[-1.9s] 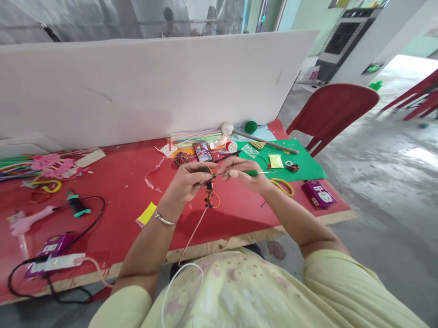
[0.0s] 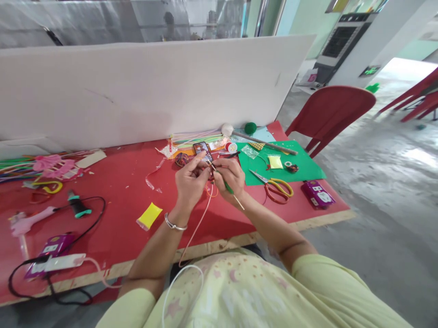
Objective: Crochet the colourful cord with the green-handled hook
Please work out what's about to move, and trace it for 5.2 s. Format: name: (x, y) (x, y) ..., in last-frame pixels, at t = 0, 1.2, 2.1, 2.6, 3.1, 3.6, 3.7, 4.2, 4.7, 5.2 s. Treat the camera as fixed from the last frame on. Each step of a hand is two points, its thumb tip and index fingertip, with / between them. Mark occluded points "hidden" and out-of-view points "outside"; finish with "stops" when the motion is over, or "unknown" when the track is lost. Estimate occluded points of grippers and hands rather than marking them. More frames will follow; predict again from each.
green-handled crochet hook: (227, 186) (239, 179) (238, 183) (231, 185) (235, 186) (246, 184) (247, 183) (236, 170) (235, 177) (227, 166)
colourful crocheted cord: (211, 174) (209, 186) (214, 178) (214, 179) (209, 189) (206, 188) (206, 188) (216, 183) (215, 169) (210, 179)
left hand: (212, 168)/(207, 153) (207, 175)/(208, 163) (214, 173)/(214, 162) (217, 168)/(210, 158) (213, 175)/(214, 162) (210, 174)/(213, 167) (210, 175)/(214, 168) (220, 173)/(221, 162) (216, 170)/(212, 156) (208, 173)/(210, 163)
right hand: (215, 173)/(212, 174) (222, 184)/(215, 175) (221, 180)/(215, 176) (217, 176)/(214, 173) (217, 188)/(215, 178) (224, 184)/(220, 178) (226, 184)/(220, 179) (229, 162)/(219, 170) (224, 164)/(217, 170) (222, 158)/(217, 170)

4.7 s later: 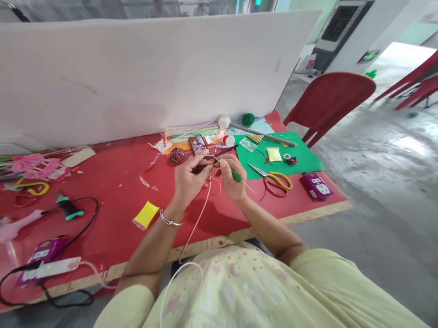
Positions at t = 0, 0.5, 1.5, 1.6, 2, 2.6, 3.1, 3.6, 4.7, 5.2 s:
green-handled crochet hook: (234, 174) (226, 162) (227, 166) (227, 166) (229, 162) (229, 174) (223, 179) (232, 174) (226, 178) (230, 180)
colourful crocheted cord: (213, 166) (208, 177) (208, 168) (208, 168) (207, 176) (206, 165) (204, 168) (206, 174) (206, 173) (206, 185)
left hand: (214, 167)/(209, 152) (205, 171)/(207, 160) (204, 162)/(198, 148) (204, 161)/(198, 148) (203, 168)/(202, 154) (200, 160)/(196, 151) (205, 165)/(201, 150) (198, 170)/(199, 158) (208, 163)/(204, 156) (204, 167)/(205, 159)
right hand: (222, 161)/(215, 166) (220, 154)/(215, 166) (214, 156)/(208, 164) (214, 156)/(207, 164) (215, 156)/(209, 164) (211, 168)/(209, 170) (208, 171)/(204, 169) (214, 171)/(207, 175) (218, 173)/(210, 173) (218, 183)/(213, 172)

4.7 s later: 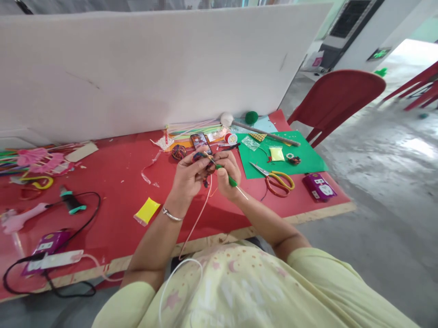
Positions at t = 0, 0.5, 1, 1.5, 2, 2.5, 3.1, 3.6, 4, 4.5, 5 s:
green-handled crochet hook: (227, 176) (232, 179) (233, 176) (230, 173) (236, 170) (244, 171) (252, 166) (252, 167) (251, 173) (242, 161) (236, 170)
colourful crocheted cord: (207, 170) (208, 183) (218, 175) (215, 173) (211, 177) (209, 174) (209, 176) (208, 180) (206, 181) (215, 175) (215, 162)
left hand: (210, 161)/(206, 153) (206, 164)/(207, 156) (214, 163)/(213, 153) (214, 154)/(209, 149) (211, 160)/(209, 148) (211, 159)/(208, 148) (213, 165)/(213, 152) (215, 168)/(216, 151) (211, 172)/(218, 155) (220, 168)/(219, 151) (211, 158)/(208, 149)
right hand: (220, 171)/(211, 171) (220, 181)/(214, 170) (222, 177)/(216, 167) (220, 171)/(215, 161) (223, 177)/(216, 163) (225, 176)/(220, 166) (231, 167)/(226, 170) (230, 168)/(226, 171) (228, 177)/(225, 175) (232, 152)/(221, 161) (226, 157)/(216, 168)

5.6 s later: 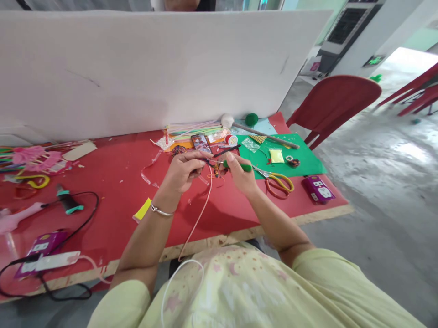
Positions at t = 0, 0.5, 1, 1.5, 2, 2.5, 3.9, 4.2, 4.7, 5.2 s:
green-handled crochet hook: (237, 166) (235, 168) (234, 168) (228, 172) (229, 160) (232, 160) (233, 165) (230, 171) (224, 176) (226, 177)
colourful crocheted cord: (218, 168) (217, 168) (216, 167) (213, 163) (207, 169) (211, 174) (207, 175) (212, 165) (210, 171) (210, 176)
left hand: (207, 164)/(211, 156) (217, 172)/(214, 152) (211, 171)/(209, 147) (215, 169)/(210, 146) (203, 167)/(206, 150) (209, 171)/(209, 155) (213, 166)/(214, 157) (212, 162)/(208, 149) (209, 164)/(208, 151) (210, 163)/(205, 148)
right hand: (228, 153)/(221, 166) (225, 155)/(219, 169) (227, 156)/(218, 167) (221, 162)/(216, 164) (226, 147)/(218, 163) (219, 156)/(213, 166) (226, 154)/(216, 166) (220, 160)/(213, 170) (220, 176)/(209, 170) unknown

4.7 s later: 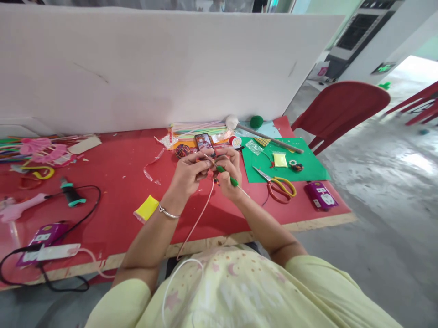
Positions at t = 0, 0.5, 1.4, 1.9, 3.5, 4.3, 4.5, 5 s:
green-handled crochet hook: (228, 177) (229, 178) (232, 179) (237, 183) (234, 176) (235, 171) (235, 169) (242, 173)
colourful crocheted cord: (214, 171) (213, 176) (207, 178) (208, 176) (218, 176) (213, 174) (212, 180) (207, 177)
left hand: (214, 164)/(213, 151) (214, 163)/(209, 148) (207, 170)/(213, 157) (207, 171)/(214, 159) (221, 166)/(218, 155) (212, 165)/(212, 157) stops

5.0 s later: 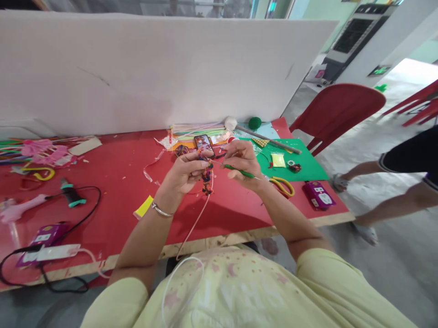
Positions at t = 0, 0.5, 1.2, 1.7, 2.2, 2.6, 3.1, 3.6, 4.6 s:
green-handled crochet hook: (241, 172) (249, 170) (247, 186) (241, 185) (240, 178) (237, 183) (244, 183) (255, 177) (239, 173)
colourful crocheted cord: (207, 177) (205, 185) (206, 183) (217, 181) (215, 183) (218, 170) (213, 179) (212, 184) (223, 174)
left hand: (209, 166)/(212, 155) (208, 174)/(215, 166) (207, 170)/(213, 162) (217, 169)/(219, 157) (219, 168)/(217, 152) (219, 166)/(220, 154) (216, 169)/(219, 158) (214, 174)/(219, 166) (214, 159)/(214, 157)
right hand: (227, 179)/(219, 168) (230, 175)/(224, 176) (223, 181)/(225, 176) (224, 179)/(225, 172) (226, 171)/(221, 170) (223, 178)/(221, 167) (225, 181)/(227, 172) (235, 178)/(231, 178) (234, 160)/(223, 171)

